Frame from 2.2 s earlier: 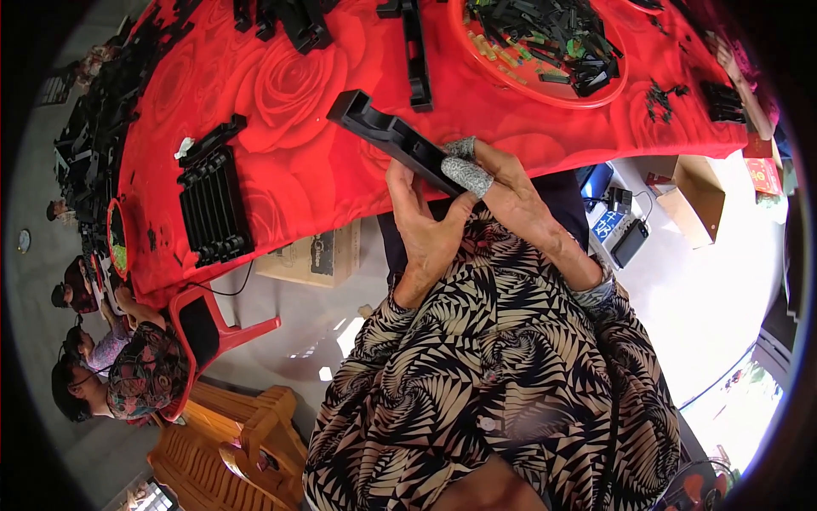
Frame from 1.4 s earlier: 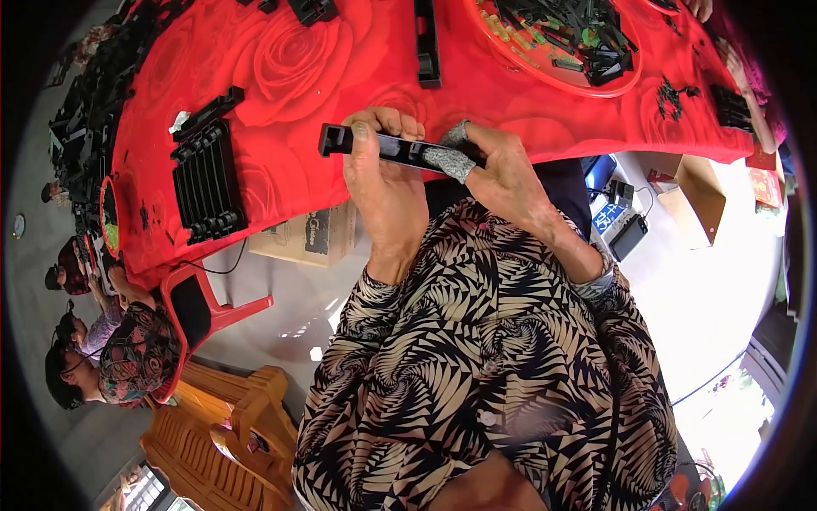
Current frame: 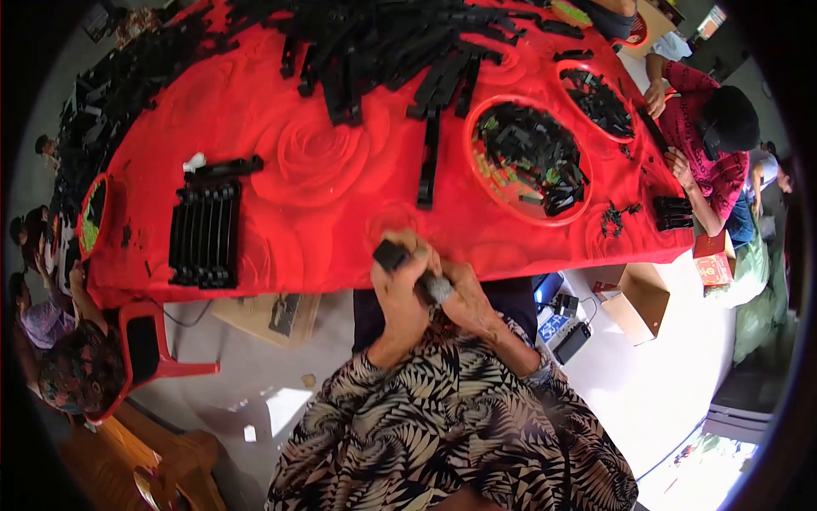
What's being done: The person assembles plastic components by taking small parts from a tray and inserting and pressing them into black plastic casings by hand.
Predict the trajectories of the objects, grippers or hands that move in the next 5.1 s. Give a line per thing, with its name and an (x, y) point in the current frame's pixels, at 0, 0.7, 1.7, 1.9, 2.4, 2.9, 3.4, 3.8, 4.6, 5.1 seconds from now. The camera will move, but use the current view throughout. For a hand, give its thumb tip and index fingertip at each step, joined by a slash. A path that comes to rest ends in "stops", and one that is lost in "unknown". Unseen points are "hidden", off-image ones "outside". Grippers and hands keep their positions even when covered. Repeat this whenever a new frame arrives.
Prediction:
long black plastic casing: (419, 276) (409, 236) (400, 264) (404, 253) (414, 236) (409, 241) (403, 259) (403, 245) (396, 240) (432, 252)
left hand: (419, 250)/(409, 247) (400, 214)/(395, 205) (350, 231)/(382, 238) (360, 219)/(392, 226) (358, 186)/(399, 202) (356, 199)/(390, 210) (354, 226)/(384, 231) (341, 196)/(380, 209) (314, 196)/(359, 204) (347, 243)/(373, 251)
right hand: (422, 278)/(423, 270) (424, 253)/(434, 254) (421, 275)/(423, 272) (420, 267)/(421, 267) (426, 257)/(423, 248) (426, 258)/(429, 258) (418, 266)/(424, 270) (418, 272)/(420, 244) (428, 269)/(426, 248) (488, 227)/(483, 206)

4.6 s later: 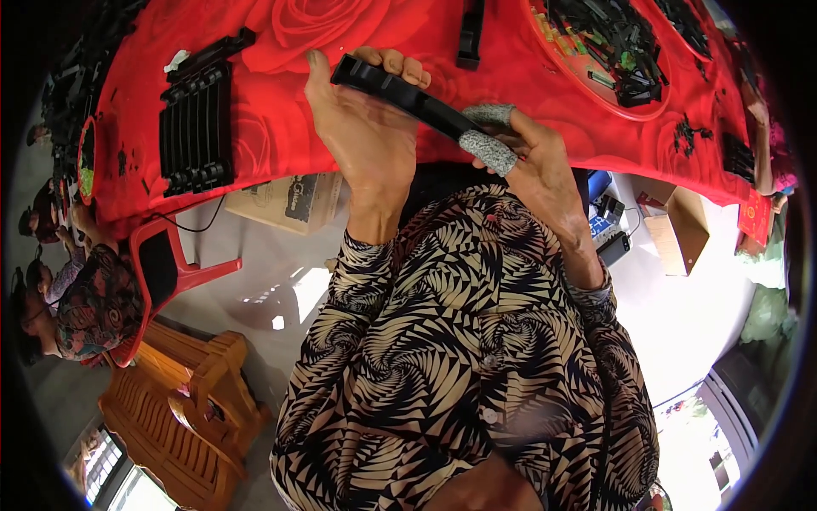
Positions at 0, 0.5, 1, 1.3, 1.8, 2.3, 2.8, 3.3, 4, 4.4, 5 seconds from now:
long black plastic casing: (426, 109) (477, 127) (493, 156) (498, 114) (476, 86) (484, 84) (445, 108) (431, 122) (424, 127) (438, 122) (457, 124)
left hand: (305, 59)/(373, 63) (358, 114)/(395, 123) (474, 177)/(480, 182) (476, 150)/(477, 146) (474, 134)/(464, 108) (491, 149)/(475, 105) (393, 33)/(436, 25) (378, 39)/(408, 48) (388, 51)/(413, 62) (416, 48)/(440, 60) (436, 58)/(456, 67)
right hand: (469, 149)/(468, 122) (554, 104)/(546, 76) (531, 112)/(527, 68) (502, 123)/(516, 63) (483, 121)/(498, 72) (503, 128)/(500, 77) (459, 143)/(454, 107) (436, 145)/(430, 127) (433, 141)/(429, 157) (443, 145)/(434, 142) (459, 156)/(430, 139)

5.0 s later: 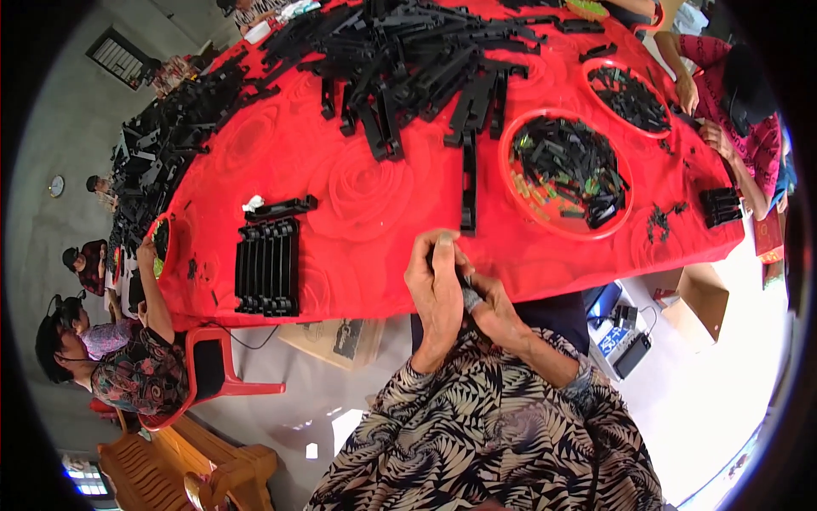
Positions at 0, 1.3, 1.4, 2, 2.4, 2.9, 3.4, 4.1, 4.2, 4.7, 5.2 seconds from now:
long black plastic casing: (462, 281) (454, 303) (452, 302) (426, 306) (419, 297) (419, 290) (419, 289) (423, 306) (424, 305) (441, 311) (474, 298)
left hand: (441, 239)/(456, 242) (440, 259)/(454, 268) (439, 258)/(453, 267) (385, 250)/(410, 264) (380, 242)/(391, 262) (371, 239)/(380, 257) (371, 241)/(382, 259) (391, 256)/(411, 279) (394, 258)/(413, 280) (413, 267)/(433, 288) (459, 301)/(462, 275)
right hand: (468, 303)/(447, 293) (458, 324)/(443, 291) (458, 324)/(443, 293) (458, 333)/(443, 310) (463, 328)/(442, 304) (463, 316)/(454, 302) (464, 314)/(457, 304) (441, 322)/(435, 317) (442, 324)/(437, 318) (458, 330)/(451, 313) (476, 321)/(478, 304)

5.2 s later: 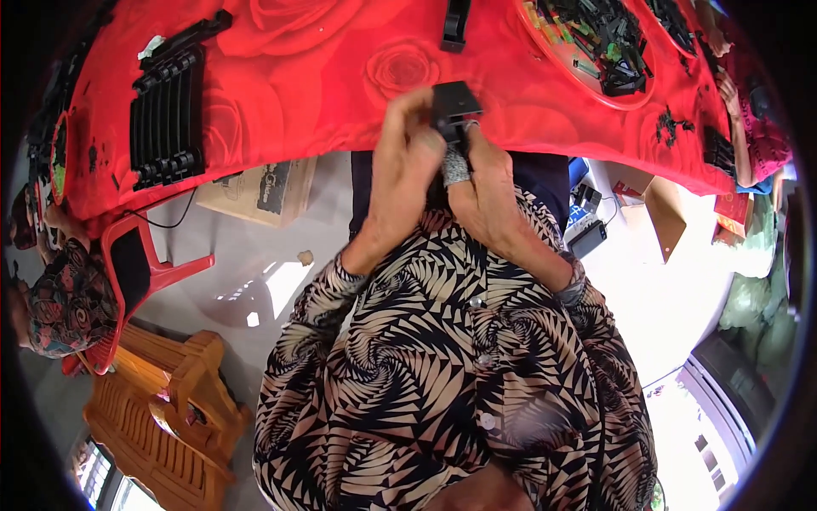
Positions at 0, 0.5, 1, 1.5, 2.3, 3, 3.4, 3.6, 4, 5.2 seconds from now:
long black plastic casing: (453, 134) (468, 125) (448, 137) (433, 166) (445, 197) stops
left hand: (438, 134)/(441, 99) (457, 165)/(445, 130) (429, 156)/(422, 169) (419, 176)/(420, 194) (434, 204)/(428, 197) (437, 208)/(425, 201) stops
right hand: (450, 166)/(453, 144) (487, 138)/(485, 109) (512, 121)/(522, 96) (472, 143)/(458, 125) (489, 199)/(482, 197) (487, 195)/(479, 189) (491, 197)/(478, 192) (491, 195)/(478, 188) (496, 199)/(479, 191) (486, 209)/(491, 196)

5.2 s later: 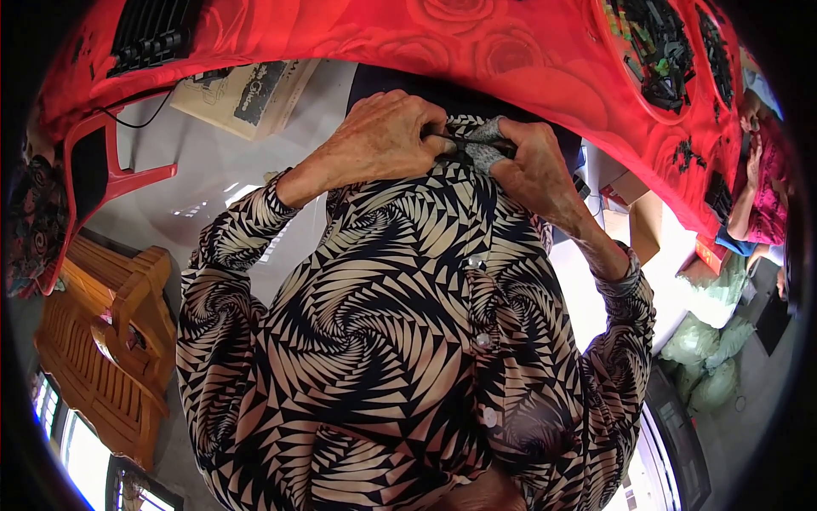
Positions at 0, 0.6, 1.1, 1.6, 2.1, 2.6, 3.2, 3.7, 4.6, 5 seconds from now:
long black plastic casing: (449, 142) (454, 153) (454, 143) (454, 143) (451, 145) (449, 146) (449, 144) (450, 145) (463, 127) (451, 93)
left hand: (443, 147)/(427, 142) (439, 152)/(435, 144) (444, 146)/(431, 136) (445, 147)/(428, 140) (441, 148)/(426, 141) (441, 150)/(431, 142) (440, 148)/(429, 141) (441, 146)/(428, 144) (456, 131)/(445, 93) (403, 75)/(397, 42)
right hand: (493, 163)/(501, 151) (483, 167)/(492, 153) (492, 162)/(487, 154) (490, 161)/(488, 148) (493, 164)/(492, 151) (489, 168)/(496, 157) (487, 163)/(491, 151) (493, 162)/(501, 155) (501, 156)/(505, 146) (524, 139)/(517, 134)

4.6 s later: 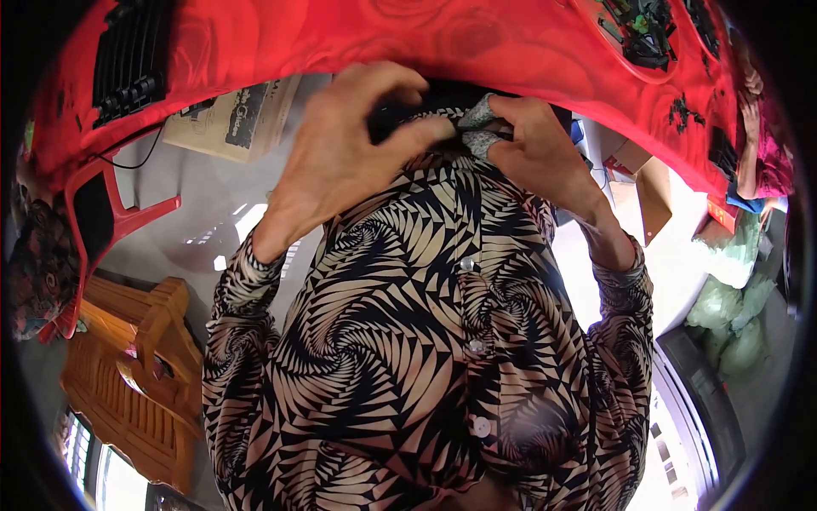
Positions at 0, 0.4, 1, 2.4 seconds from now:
long black plastic casing: (440, 121) (421, 89) (413, 96) (422, 122)
left hand: (431, 127)/(415, 91) (365, 81)/(358, 48) (345, 73)/(369, 60) (421, 131)/(418, 131)
right hand: (486, 145)/(489, 133) (506, 124)/(498, 119) (493, 127)/(476, 122) (464, 141)/(468, 129)

